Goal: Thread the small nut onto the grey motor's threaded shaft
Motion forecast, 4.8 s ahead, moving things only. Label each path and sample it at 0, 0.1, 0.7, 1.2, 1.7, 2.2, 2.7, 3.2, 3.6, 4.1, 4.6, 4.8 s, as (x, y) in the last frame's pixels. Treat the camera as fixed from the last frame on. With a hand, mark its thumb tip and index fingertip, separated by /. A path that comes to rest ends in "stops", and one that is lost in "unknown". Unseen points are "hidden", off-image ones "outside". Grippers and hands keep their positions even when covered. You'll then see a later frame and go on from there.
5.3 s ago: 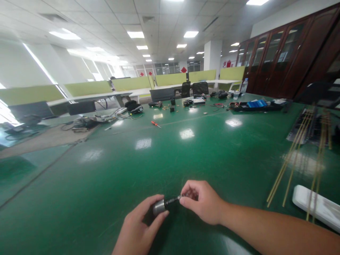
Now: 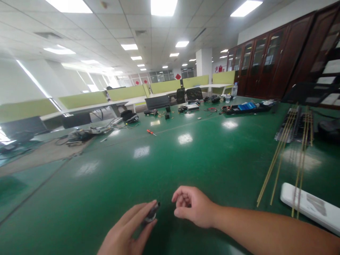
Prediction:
grey motor with threaded shaft: hidden (154, 217) (162, 224) (161, 225) (163, 225) (164, 225) (163, 226) (162, 225) (161, 225) stops
right hand: (173, 220)/(173, 207) (176, 219)/(172, 203) (175, 230)/(170, 216) (173, 230)/(170, 218) (171, 228)/(169, 223) (171, 227)/(170, 224) (172, 226)/(171, 223) (172, 226)/(171, 223) (172, 224)/(172, 222) stops

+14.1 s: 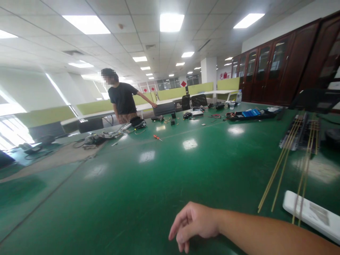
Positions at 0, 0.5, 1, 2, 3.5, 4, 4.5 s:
grey motor with threaded shaft: hidden hidden (132, 220) (171, 216) stops
right hand: (177, 248)/(170, 243) (178, 253)/(171, 245) (176, 232)/(173, 224) (182, 220)/(177, 212) (180, 219)/(177, 216) stops

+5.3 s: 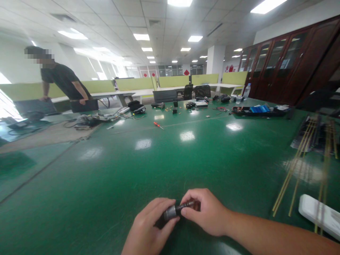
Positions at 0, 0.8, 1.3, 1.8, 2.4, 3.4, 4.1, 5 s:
grey motor with threaded shaft: (171, 212) (169, 212) (169, 212) (168, 211) (168, 211) (166, 211) (164, 210) (163, 210)
left hand: (173, 216)/(176, 206) (173, 214)/(175, 205) (173, 216)/(175, 205) (172, 215)/(173, 205) (171, 214)/(173, 204) (169, 214)/(171, 204) (169, 213)/(171, 202) (166, 213)/(169, 201)
right hand: (183, 213)/(181, 211) (183, 212)/(182, 210) (183, 212)/(182, 209) (183, 211)/(182, 209) (183, 210)/(183, 208) (183, 208)/(183, 208) (183, 206)/(183, 206) (183, 206)/(184, 205)

